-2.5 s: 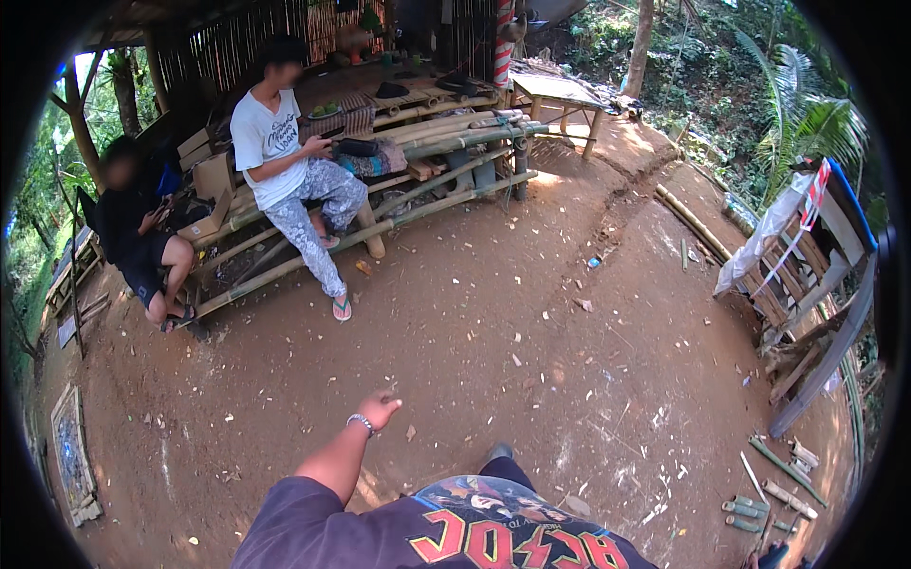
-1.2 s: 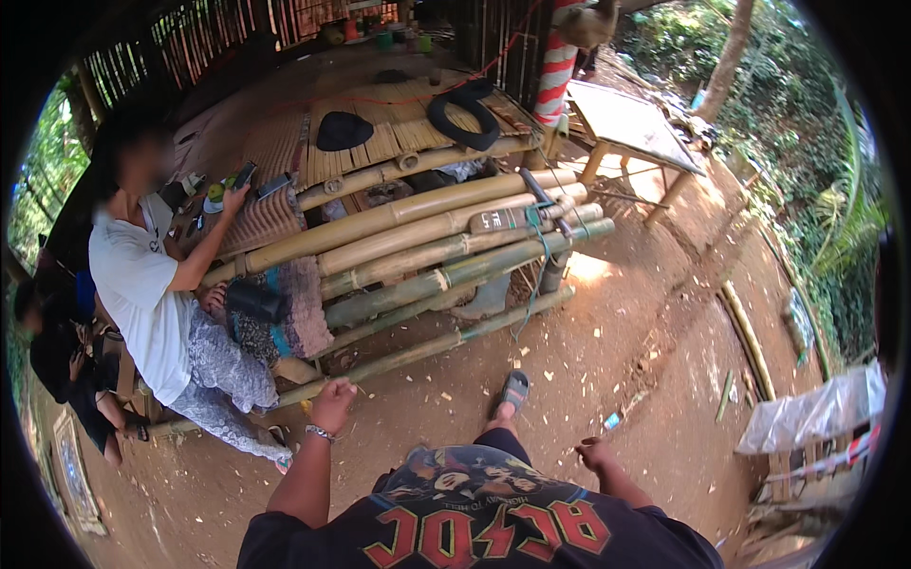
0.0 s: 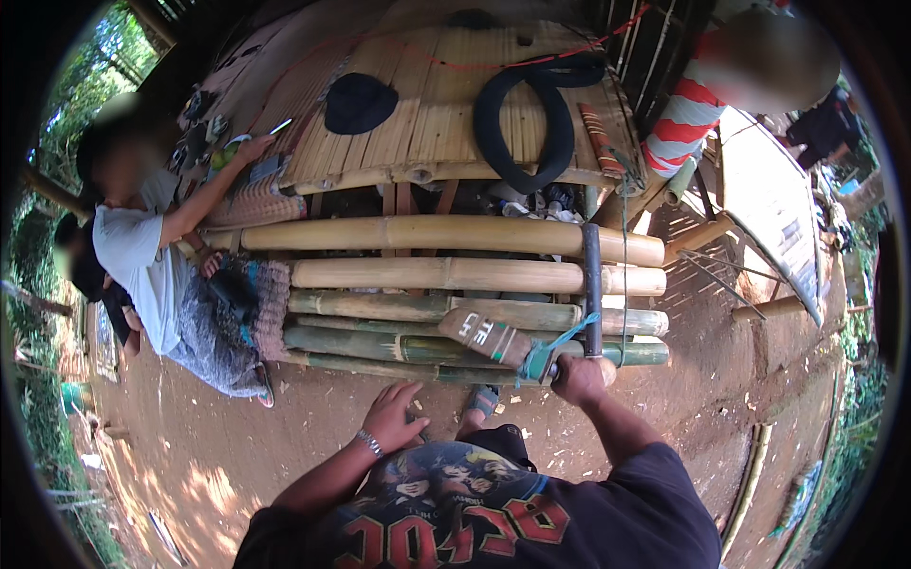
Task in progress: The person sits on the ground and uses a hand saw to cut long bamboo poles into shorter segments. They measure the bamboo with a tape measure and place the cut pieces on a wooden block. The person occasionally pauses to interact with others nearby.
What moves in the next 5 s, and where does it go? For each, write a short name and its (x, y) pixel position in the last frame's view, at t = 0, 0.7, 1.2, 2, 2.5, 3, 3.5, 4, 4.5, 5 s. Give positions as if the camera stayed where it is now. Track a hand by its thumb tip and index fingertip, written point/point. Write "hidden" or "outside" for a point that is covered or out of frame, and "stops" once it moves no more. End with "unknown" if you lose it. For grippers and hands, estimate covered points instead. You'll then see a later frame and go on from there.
machete with pale curved handle: (572, 368) (587, 413) (602, 415) (455, 404) (332, 492) (269, 526) (233, 542) (210, 551) outside outside
wooden sheath with teal cord: (492, 340) (415, 382) (500, 303) (507, 334) (507, 334) (507, 334) hidden hidden hidden hidden
left hand: (423, 423)/(416, 385) (401, 415)/(398, 366) (507, 338)/(480, 282) (382, 412)/(353, 394) (356, 497)/(340, 480) (314, 542)/(310, 532) (267, 545)/(268, 543) (242, 552)/(245, 552) outside outside
right hand: (558, 378)/(562, 368) (610, 432)/(613, 420) (603, 434)/(612, 428) (511, 398)/(517, 379) (384, 464)/(374, 456) (335, 512)/(335, 508) (271, 498)/(272, 491) (216, 518)/(214, 515) (222, 548)/(223, 546) (223, 564)/(225, 561)

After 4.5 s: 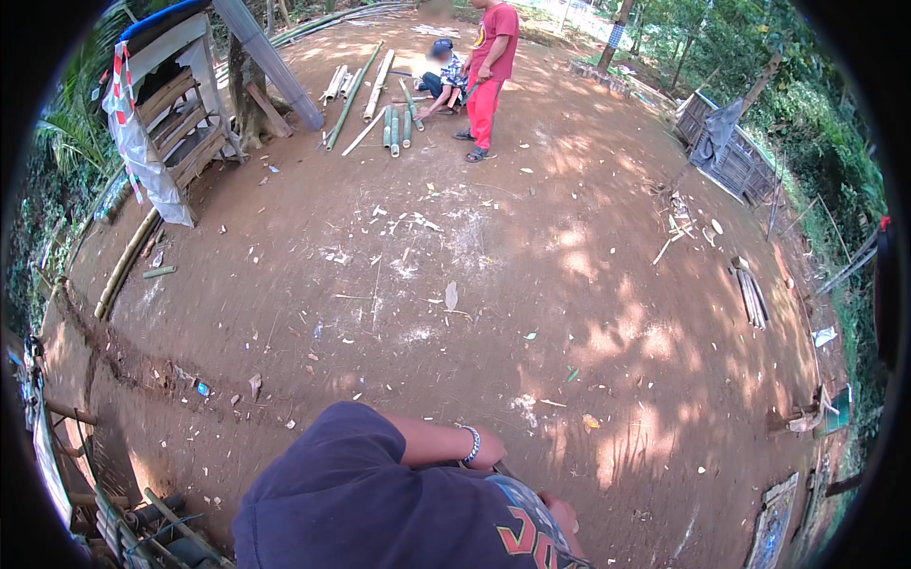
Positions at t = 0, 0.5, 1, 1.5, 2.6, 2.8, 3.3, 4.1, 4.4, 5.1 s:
machete with pale curved handle: (512, 477) (604, 401) (659, 339) (669, 294) (715, 275) (715, 281) (715, 293) (742, 285) (748, 280) (760, 265)
left hand: (487, 468)/(489, 461) (548, 403)/(542, 401) (628, 329)/(625, 323) (661, 259)/(664, 244) (646, 235)/(637, 236) (644, 214)/(640, 215) (685, 213)/(683, 215) (695, 216)/(692, 217) (719, 203)/(713, 202) (727, 211)/(723, 211)
right hand: (533, 505)/(538, 499) (586, 434)/(587, 432) (664, 345)/(662, 343) (678, 306)/(679, 308) (714, 274)/(715, 281) (717, 283)/(719, 291) (714, 292)/(710, 297) (743, 284)/(744, 291) (747, 276)/(747, 283) (760, 261)/(760, 268)

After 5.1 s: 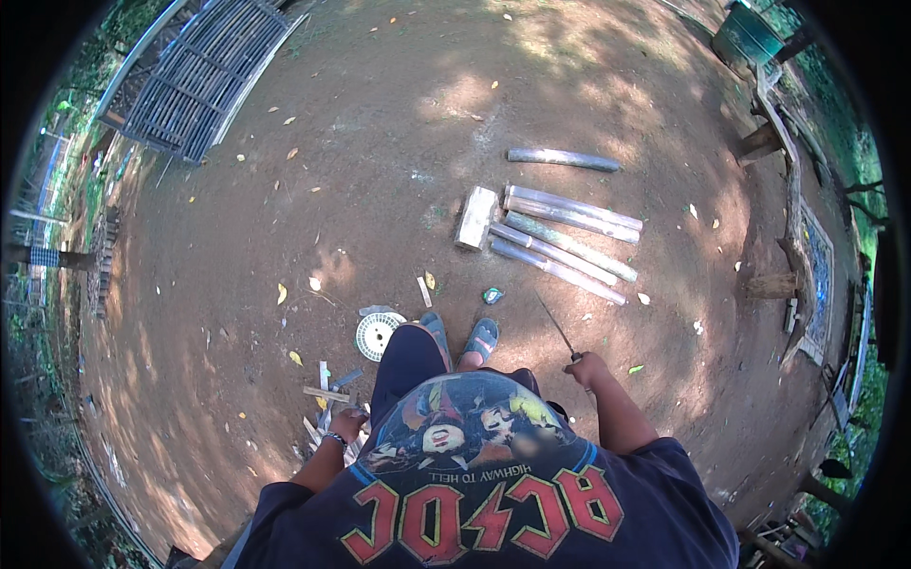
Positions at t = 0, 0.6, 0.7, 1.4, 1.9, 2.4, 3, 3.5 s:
machete with pale curved handle: (565, 341) (550, 392) (545, 374) (531, 277) (527, 315) (521, 316) (507, 315) (507, 310)
left hand: (368, 424)/(361, 416) (364, 209)/(358, 206) (374, 213)/(369, 210) (483, 235)/(485, 230) (490, 254)/(501, 242) (487, 259)/(496, 253) (493, 264)/(496, 249) (488, 240)/(491, 226)
right hand: (562, 371)/(577, 367) (534, 392)/(531, 396) (536, 369)/(532, 373) (531, 274)/(529, 274) (520, 311)/(524, 312) (513, 309)/(517, 313) (497, 309)/(503, 310) (496, 306)/(503, 307)

